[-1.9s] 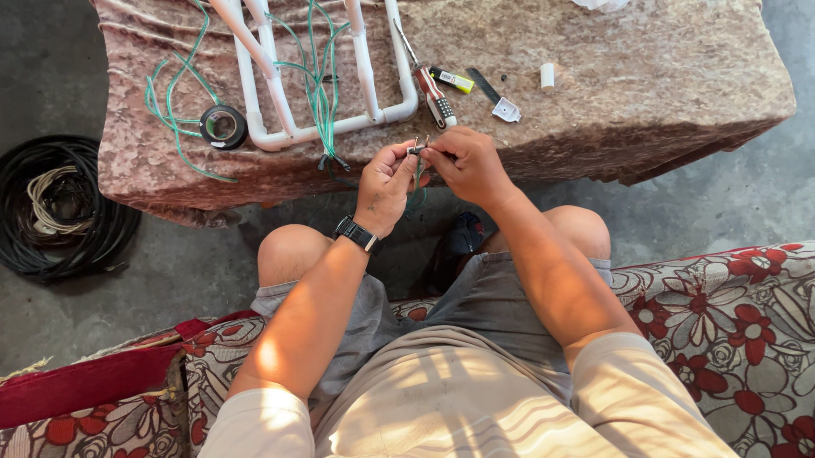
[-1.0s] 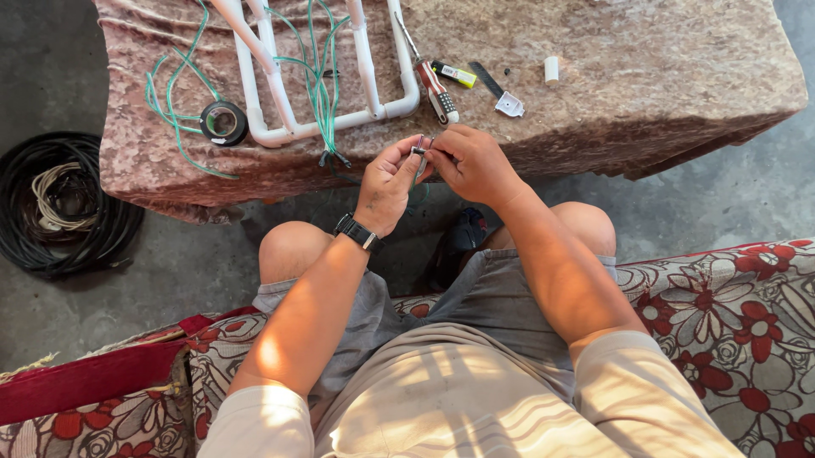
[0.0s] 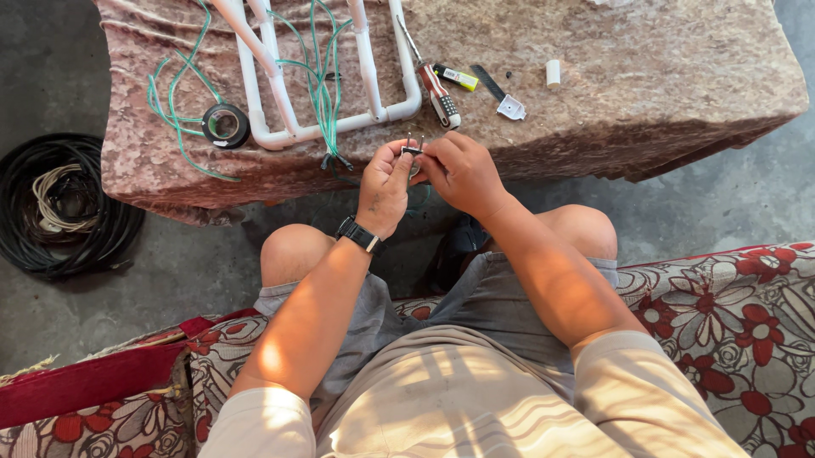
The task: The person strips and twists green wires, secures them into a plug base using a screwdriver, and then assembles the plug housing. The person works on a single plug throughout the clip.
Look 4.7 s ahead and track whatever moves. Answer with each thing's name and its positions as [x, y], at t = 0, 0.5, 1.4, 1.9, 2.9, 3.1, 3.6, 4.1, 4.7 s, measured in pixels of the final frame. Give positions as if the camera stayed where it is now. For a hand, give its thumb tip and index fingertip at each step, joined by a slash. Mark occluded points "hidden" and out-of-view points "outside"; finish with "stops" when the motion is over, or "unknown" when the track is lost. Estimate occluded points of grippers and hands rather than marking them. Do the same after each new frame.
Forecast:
two-pin plug base with green wire: [413, 150] [415, 152] [397, 140] [403, 140] [406, 140] [409, 140] [411, 142] [420, 143] [414, 141]
white plug cover: [512, 108] [512, 108] [429, 148] [408, 152] [407, 154] [407, 154] stops
left hand: [410, 154]/[417, 142] [414, 157]/[418, 151] [390, 141]/[396, 135] [390, 143]/[399, 132] [388, 144]/[403, 134] [392, 144]/[405, 133] [414, 157]/[411, 133] [420, 161]/[420, 134] [411, 152]/[412, 137]
right hand: [422, 158]/[430, 154] [426, 159]/[431, 154] [444, 147]/[437, 151] [422, 153]/[415, 154] [422, 154]/[428, 152] [420, 154]/[423, 148] [422, 153]/[423, 146] [432, 151]/[436, 149] [418, 162]/[418, 160]

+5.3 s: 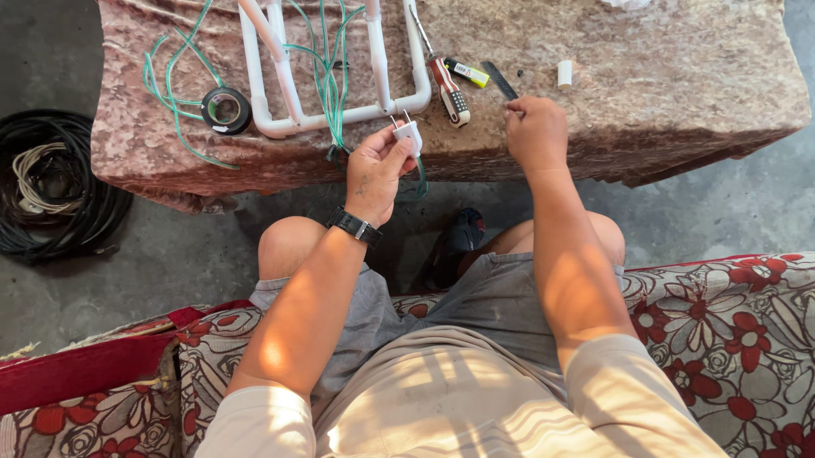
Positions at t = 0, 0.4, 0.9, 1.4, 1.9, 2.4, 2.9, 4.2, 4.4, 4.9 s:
two-pin plug base with green wire: [405, 129] [406, 130] [410, 132] [423, 142] [423, 139] [423, 141] [427, 136] [403, 135] stops
white plug cover: [409, 139] [408, 139] [412, 141] [422, 149] [423, 148] [422, 150] [424, 144] [400, 141] stops
left hand: [407, 141]/[406, 124] [411, 149]/[404, 122] [414, 150]/[409, 126] [426, 160]/[421, 137] [420, 154]/[421, 131] [418, 148]/[414, 145] [431, 157]/[422, 142] [389, 142]/[398, 139] [390, 141]/[397, 138] [395, 144]/[402, 141]
right hand: [508, 110]/[511, 104] [506, 110]/[510, 108] [491, 103]/[492, 104] [429, 151]/[434, 150] [436, 145]/[435, 143] [433, 150]/[432, 150] [439, 144]/[437, 153] [449, 153]/[441, 144] [452, 140]/[446, 132] [439, 147]/[439, 142]

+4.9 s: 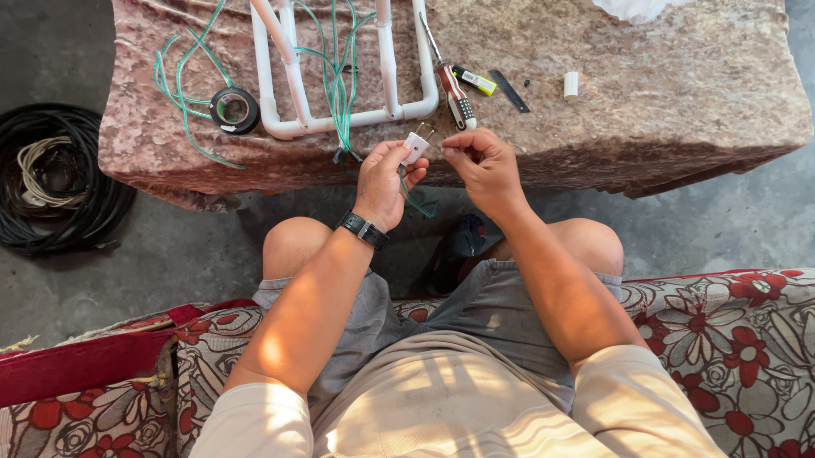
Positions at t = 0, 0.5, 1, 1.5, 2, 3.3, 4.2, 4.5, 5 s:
two-pin plug base with green wire: [418, 140] [425, 143] [430, 149] [430, 151] [430, 154] [428, 152] [433, 151] [417, 140] [409, 136]
white plug cover: [414, 148] [421, 150] [427, 152] [427, 156] [426, 161] [426, 156] [428, 157] [413, 146] [405, 142]
red and white screwdriver: [455, 94] [455, 94] [455, 94] [455, 94] [455, 94] [455, 94] [455, 94] [455, 94] [479, 77]
left hand: [404, 147]/[411, 144] [412, 149]/[417, 148] [420, 151]/[426, 155] [420, 156]/[426, 160] [417, 158]/[426, 164] [419, 156]/[427, 163] [421, 155]/[427, 160] [404, 145]/[411, 145] [394, 141]/[401, 138]
right hand: [447, 151]/[448, 147] [437, 162]/[439, 155] [435, 164]/[434, 159] [435, 169]/[433, 162] [436, 169]/[438, 158] [440, 174]/[441, 166] [438, 160]/[452, 163] [466, 125]/[483, 112] [490, 105]/[504, 80]

